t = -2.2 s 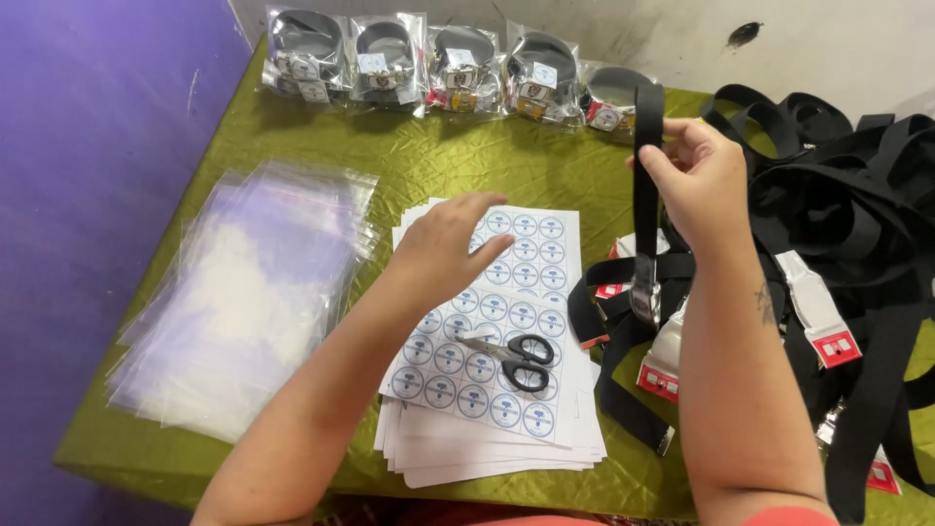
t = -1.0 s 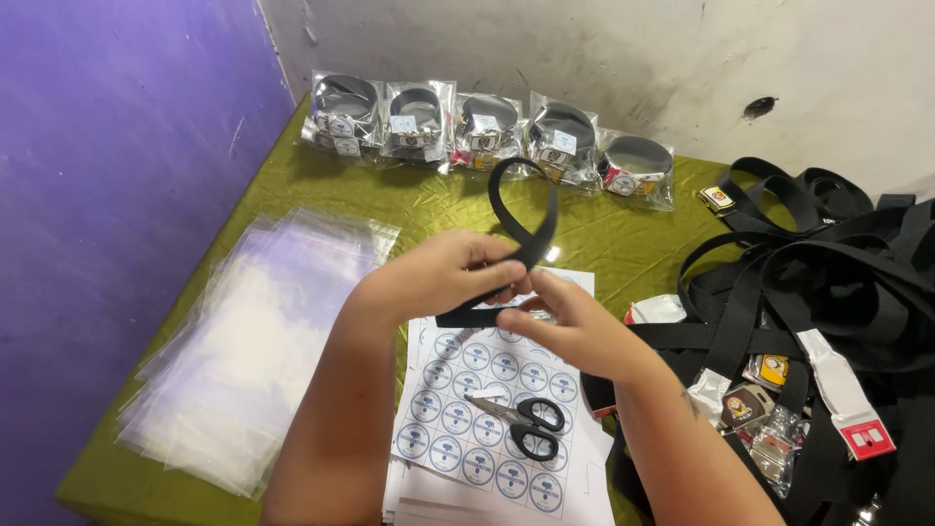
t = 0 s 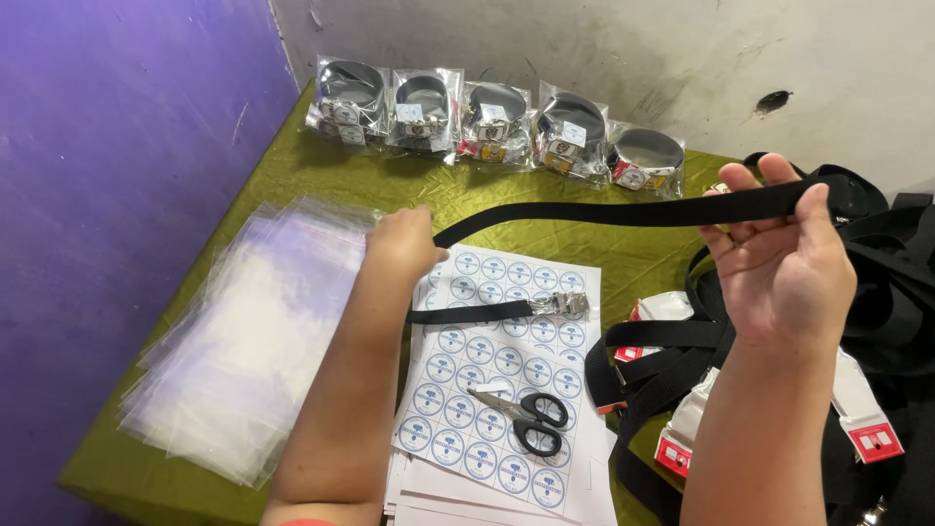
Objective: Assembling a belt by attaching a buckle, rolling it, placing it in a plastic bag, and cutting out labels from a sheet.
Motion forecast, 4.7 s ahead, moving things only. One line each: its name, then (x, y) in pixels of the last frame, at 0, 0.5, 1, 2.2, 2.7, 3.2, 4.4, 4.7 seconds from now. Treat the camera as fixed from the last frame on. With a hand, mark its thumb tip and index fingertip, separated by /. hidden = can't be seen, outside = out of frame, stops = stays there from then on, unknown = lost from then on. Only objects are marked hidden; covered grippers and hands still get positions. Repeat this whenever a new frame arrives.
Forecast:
black belt with silver buckle: (504, 213) (582, 267) (564, 301) (593, 282) (572, 272) (558, 280) (552, 300) (551, 294)
left hand: (448, 256)/(425, 227) (589, 260)/(588, 256) (588, 267)/(572, 274) (587, 303)/(589, 297) (545, 271)/(540, 285) (526, 271)/(522, 291) (492, 295)/(488, 313) (481, 290)/(474, 308)
right hand: (822, 188)/(766, 163) (570, 307)/(561, 312) (548, 337)/(546, 342) (629, 263)/(621, 261) (638, 272)/(638, 281) (617, 289)/(613, 309) (650, 309)/(638, 296) (666, 302)/(653, 293)

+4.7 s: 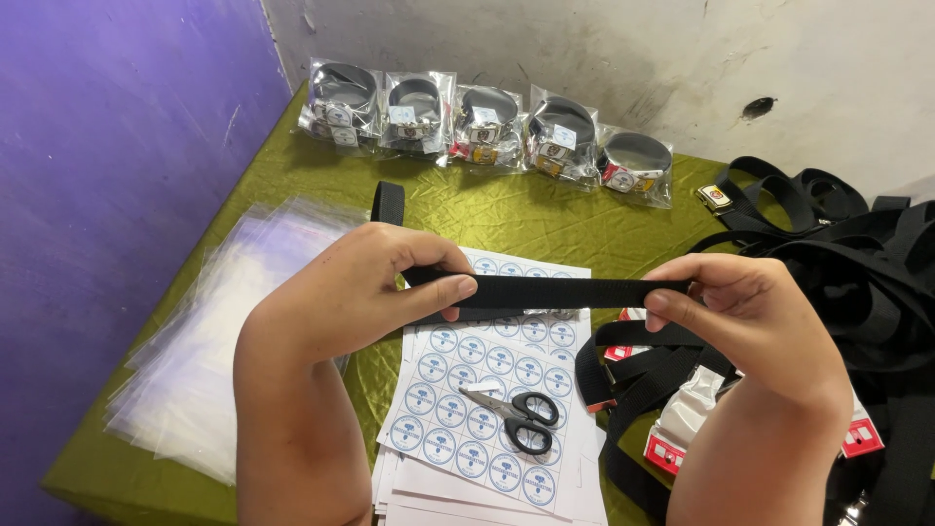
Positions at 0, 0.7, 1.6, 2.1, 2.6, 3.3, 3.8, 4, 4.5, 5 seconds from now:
black belt with silver buckle: (541, 292) (541, 300) (546, 321) (535, 320) (543, 245) (538, 227) (537, 232) (534, 233) (493, 221) (475, 210)
left hand: (471, 288)/(465, 306) (476, 291)/(469, 309) (516, 310)/(502, 323) (507, 309)/(494, 322) (571, 297)/(530, 304) (553, 280)/(540, 282) (549, 280)/(535, 285) (546, 284)/(527, 290) (501, 263)/(485, 267) (490, 259)/(481, 262)
right hand: (653, 301)/(640, 292) (649, 315)/(631, 305) (577, 289)/(577, 303) (568, 312)/(552, 303) (572, 294)/(584, 282) (581, 278)/(573, 285) (577, 285)/(565, 277) (585, 282)/(580, 286) (543, 384)/(554, 378) (551, 428)/(545, 419)

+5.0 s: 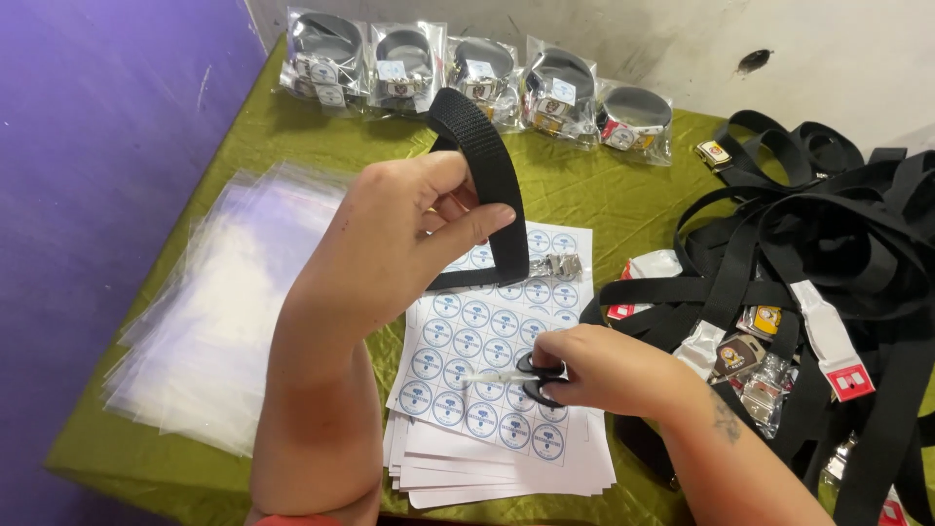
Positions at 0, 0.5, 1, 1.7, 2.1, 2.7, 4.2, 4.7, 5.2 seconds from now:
black belt with silver buckle: (489, 164) (512, 181) (533, 192) (542, 194) (541, 196) (531, 180) (548, 249) (576, 220) (571, 230)
black-handled scissors: (524, 377) (602, 302) (585, 294) (590, 291) (593, 293) (607, 290) (522, 366) stops
left hand: (506, 216)/(496, 220) (525, 228)/(526, 220) (545, 252)/(545, 243) (551, 247)/(547, 245) (551, 247)/(547, 245) (544, 212)/(538, 229) (588, 262)/(568, 256) (493, 221)/(478, 223) (504, 230)/(490, 232)
right hand: (558, 388)/(552, 379) (572, 334)/(610, 303) (551, 332)/(594, 287) (560, 317)/(602, 284) (584, 305)/(609, 286) (581, 293)/(611, 284) (597, 250)/(586, 253) (700, 204)/(687, 215) (673, 212)/(657, 214)

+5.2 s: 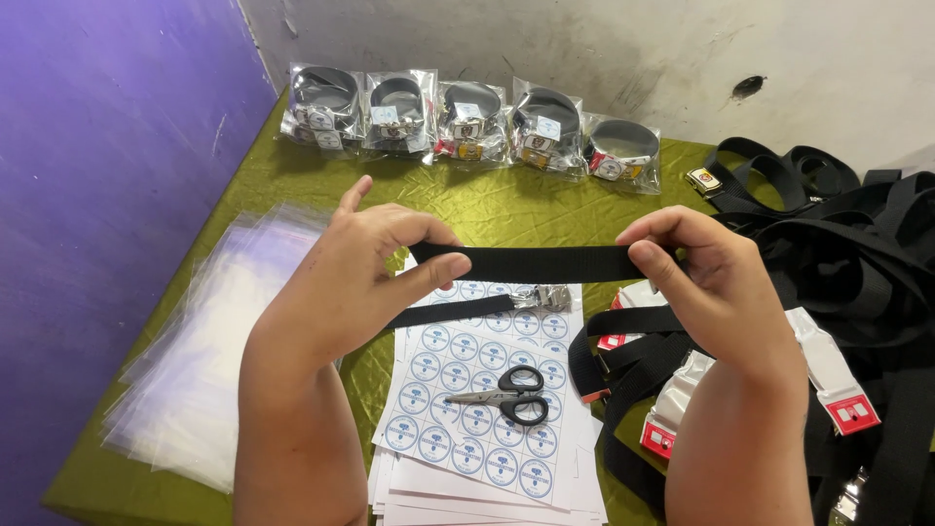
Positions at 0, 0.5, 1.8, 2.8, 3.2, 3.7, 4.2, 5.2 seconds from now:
black belt with silver buckle: (538, 264) (530, 289) (517, 289) (521, 295) (522, 291) (529, 286) (527, 309) (523, 292)
left hand: (467, 268)/(458, 268) (537, 300)/(526, 301) (450, 292)/(439, 300) (454, 291)/(445, 297) (441, 291)/(434, 296) (439, 285)/(442, 290) (514, 311)/(490, 309) (454, 296)/(443, 297)
right hand: (638, 244)/(624, 246) (547, 300)/(548, 305) (605, 284)/(593, 281) (599, 293)/(600, 303) (617, 290)/(613, 298) (624, 280)/(620, 282) (531, 320)/(535, 316) (594, 288)/(591, 291)

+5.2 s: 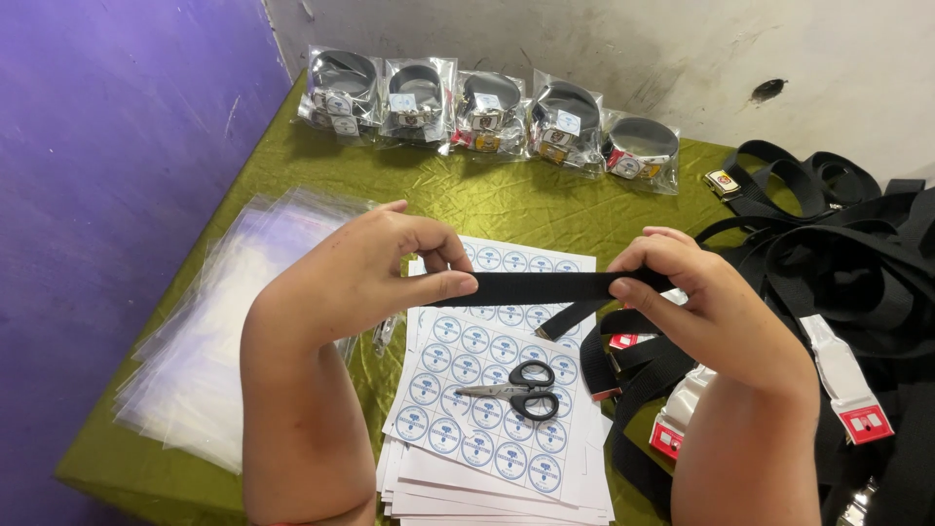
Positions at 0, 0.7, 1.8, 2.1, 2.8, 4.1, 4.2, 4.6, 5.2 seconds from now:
black belt with silver buckle: (544, 286) (552, 290) (543, 299) (551, 290) (554, 301) (554, 295) (556, 297) (567, 288) (566, 285)
left hand: (475, 287)/(463, 288) (484, 286)/(472, 287) (511, 303)/(496, 303) (495, 297)/(483, 297) (516, 303)/(503, 303) (479, 273)/(495, 252) (483, 276)/(500, 253) (459, 247)/(490, 233) (467, 253)/(491, 244)
right hand: (615, 286)/(612, 289) (624, 272)/(623, 275) (578, 296)/(580, 304) (609, 284)/(604, 286) (584, 297)/(583, 297) (580, 312)/(552, 271) (551, 336)/(547, 274) (558, 310)/(569, 267) (558, 305)/(567, 267)

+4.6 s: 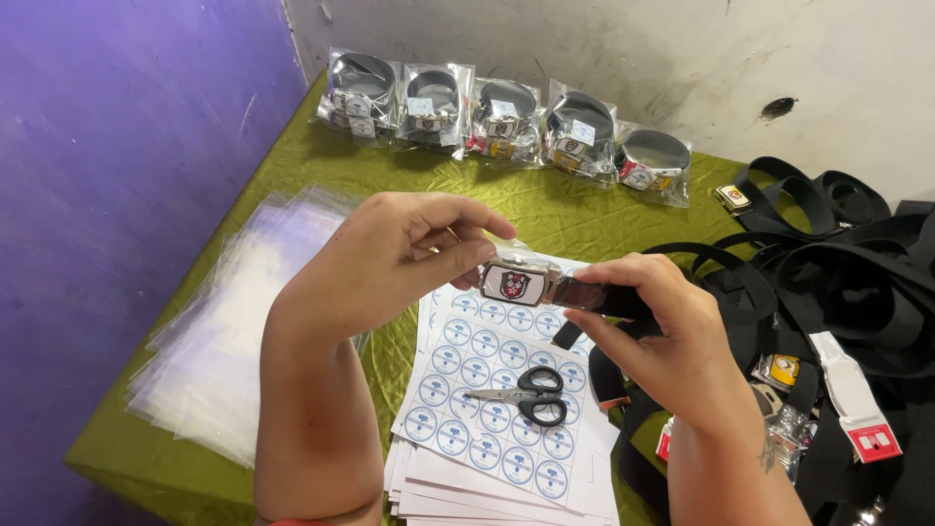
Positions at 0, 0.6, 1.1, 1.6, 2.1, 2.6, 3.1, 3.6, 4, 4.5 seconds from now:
left hand: (480, 251)/(511, 238) (487, 257)/(511, 249) (483, 255)/(509, 249) (495, 251)/(507, 255) (501, 250)/(499, 269) (504, 256)/(505, 276) (502, 254)/(509, 272) (513, 251)/(507, 278) (501, 250)/(494, 279) (499, 247)/(485, 280)
right hand: (573, 317)/(586, 275) (573, 312)/(584, 274) (573, 316)/(581, 275) (580, 307)/(577, 273) (584, 301)/(576, 278) (597, 283)/(586, 285) (597, 284)/(583, 304) (596, 285)/(588, 330) stops

